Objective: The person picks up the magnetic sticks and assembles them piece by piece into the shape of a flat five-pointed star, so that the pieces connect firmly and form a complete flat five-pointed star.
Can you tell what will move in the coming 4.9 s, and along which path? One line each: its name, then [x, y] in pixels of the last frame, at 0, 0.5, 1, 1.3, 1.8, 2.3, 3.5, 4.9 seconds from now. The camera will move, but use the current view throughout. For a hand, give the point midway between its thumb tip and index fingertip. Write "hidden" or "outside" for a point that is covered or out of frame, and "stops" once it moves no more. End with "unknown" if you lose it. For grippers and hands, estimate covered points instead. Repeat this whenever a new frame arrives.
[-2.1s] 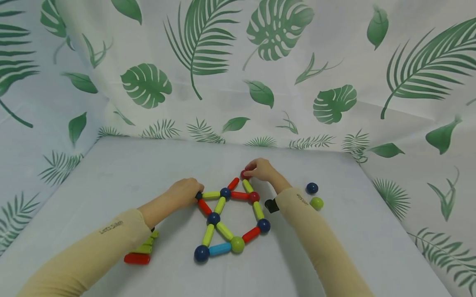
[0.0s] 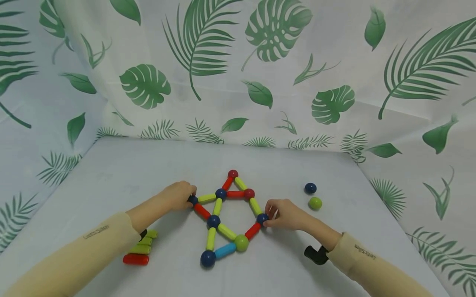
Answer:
red magnetic ball: [233, 175] [203, 180] [193, 192] [193, 192] [193, 193] [193, 193] hidden hidden
lime green magnetic stick: [152, 234] [152, 234] [152, 234] [152, 234] [150, 234] [149, 234] [227, 175] [226, 178]
left hand: [200, 203] [196, 232] [211, 250] [210, 249] [172, 231] [154, 233] [232, 176] [212, 193]
right hand: [273, 219] [265, 198] [259, 192] [260, 192] [265, 203] [272, 219] [270, 220] [271, 207]

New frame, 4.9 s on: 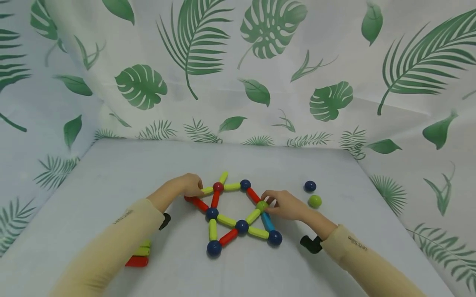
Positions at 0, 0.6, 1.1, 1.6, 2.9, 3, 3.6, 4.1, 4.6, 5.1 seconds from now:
red magnetic ball: hidden [188, 228] [193, 241] [192, 239] [192, 239] [192, 239] [192, 239] [192, 239] [192, 239] [188, 229]
lime green magnetic stick: [224, 177] [203, 188] [197, 196] [196, 196] [196, 196] [196, 196] [196, 196] [196, 196] [196, 196] [199, 192]
lime green magnetic stick: [138, 243] [138, 243] [138, 243] [138, 243] [202, 181] [204, 182] [207, 184] [207, 185] [205, 185] [208, 183]
left hand: [210, 193] [202, 221] [205, 233] [160, 236] [210, 181] [212, 182] [215, 183] [215, 183] [211, 220] [198, 231]
right hand: [270, 206] [262, 190] [257, 186] [267, 191] [281, 197] [280, 196] [280, 196] [280, 196] [281, 197] [283, 204]

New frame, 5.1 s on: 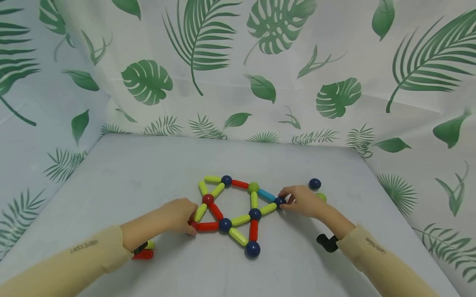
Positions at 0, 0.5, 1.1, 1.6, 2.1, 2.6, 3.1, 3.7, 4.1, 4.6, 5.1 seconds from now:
red magnetic ball: [192, 224] [186, 194] [197, 179] stops
lime green magnetic stick: [203, 188] [217, 174] [232, 172] stops
lime green magnetic stick: [213, 179] [229, 171] [244, 174] stops
lime green magnetic ball: [321, 197] [321, 197] [321, 197] [321, 197] [319, 199] [315, 194] [267, 170] [239, 163] stops
left hand: [202, 227] [198, 197] [205, 181] stops
right hand: [287, 202] [283, 225] [271, 244] [282, 225] [322, 198] [320, 194] [274, 169] [247, 161] [246, 162] [251, 165] [265, 189]

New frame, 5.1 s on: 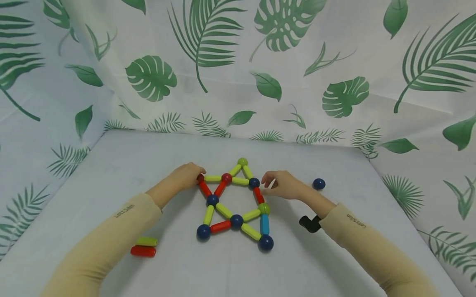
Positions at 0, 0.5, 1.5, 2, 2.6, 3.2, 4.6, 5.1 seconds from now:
red magnetic ball: [200, 178] [201, 178] [193, 217] [199, 239] stops
lime green magnetic stick: [235, 170] [236, 170] [209, 182] [201, 194] stops
lime green magnetic stick: [248, 172] [247, 172] [219, 174] [209, 184] stops
lime green magnetic stick: [147, 242] [147, 242] [147, 242] [147, 242] [147, 242] [148, 241] [232, 172] [232, 172]
lime green magnetic ball: [242, 163] [242, 162] [206, 172] [194, 185] [194, 184] [194, 184] hidden hidden
left hand: [210, 179] [210, 180] [204, 220] [207, 239] [166, 237] [152, 241] [236, 175] [237, 176]
right hand: [270, 189] [279, 239] [291, 203] [287, 193] stops

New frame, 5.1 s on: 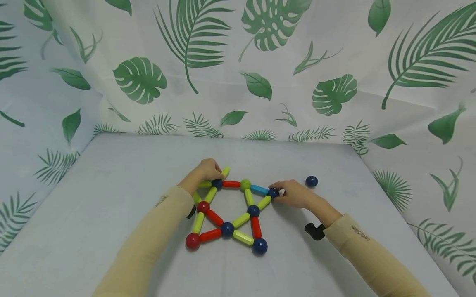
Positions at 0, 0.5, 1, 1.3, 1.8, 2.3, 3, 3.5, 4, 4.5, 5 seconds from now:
red magnetic ball: [193, 241] [193, 241] [193, 243] [201, 253] [247, 257] [266, 248] stops
lime green magnetic stick: [196, 198] [196, 198] [194, 197] [191, 205] [202, 231] [217, 238] stops
lime green magnetic stick: [205, 184] [205, 184] [202, 185] [195, 192] [195, 216] [204, 226] stops
lime green magnetic stick: [225, 172] [225, 173] [224, 174] [215, 176] [197, 190] [197, 199] stops
red magnetic stick: [137, 256] [137, 256] [137, 256] [137, 256] [137, 256] [137, 256] [137, 255] [180, 193] [201, 182] [204, 185] [204, 186]
lime green magnetic ball: hidden hidden [187, 186] [182, 195] [186, 231] [199, 245] stops
left hand: [230, 176] [210, 183] [198, 186] [191, 195] [194, 232] [199, 243] [142, 257] [185, 195] [206, 183] [208, 187] [214, 186]
right hand: [280, 194] [279, 203] [269, 244] [273, 239] [282, 204] [281, 192] stops

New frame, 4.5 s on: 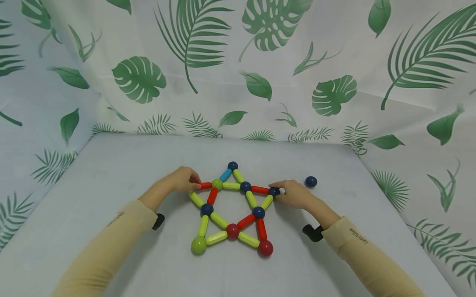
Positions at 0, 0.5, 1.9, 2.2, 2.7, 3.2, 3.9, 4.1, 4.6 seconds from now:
red magnetic ball: [266, 247] [266, 247] [232, 259] [206, 253] [191, 242] stops
lime green magnetic stick: [216, 238] [216, 238] [198, 221] [192, 207] [193, 196] stops
lime green magnetic stick: [203, 226] [203, 226] [195, 206] [195, 194] [201, 185] stops
lime green magnetic stick: [196, 200] [196, 200] [205, 182] [213, 176] [224, 174] stops
red magnetic stick: [204, 186] [204, 186] [217, 176] [227, 174] [236, 175] stops
lime green magnetic ball: [199, 245] [199, 245] [183, 217] [181, 198] [187, 186] stops
dark blue magnetic ball: [311, 181] [311, 181] [311, 181] [311, 181] [311, 181] [311, 181] [308, 181] [303, 181] [262, 166]
left hand: [208, 187] [214, 186] [192, 218] [191, 199] [196, 185] stops
right hand: [281, 192] [280, 192] [284, 218] [277, 236] [268, 249] [282, 214] [314, 179] [310, 179] [271, 163]

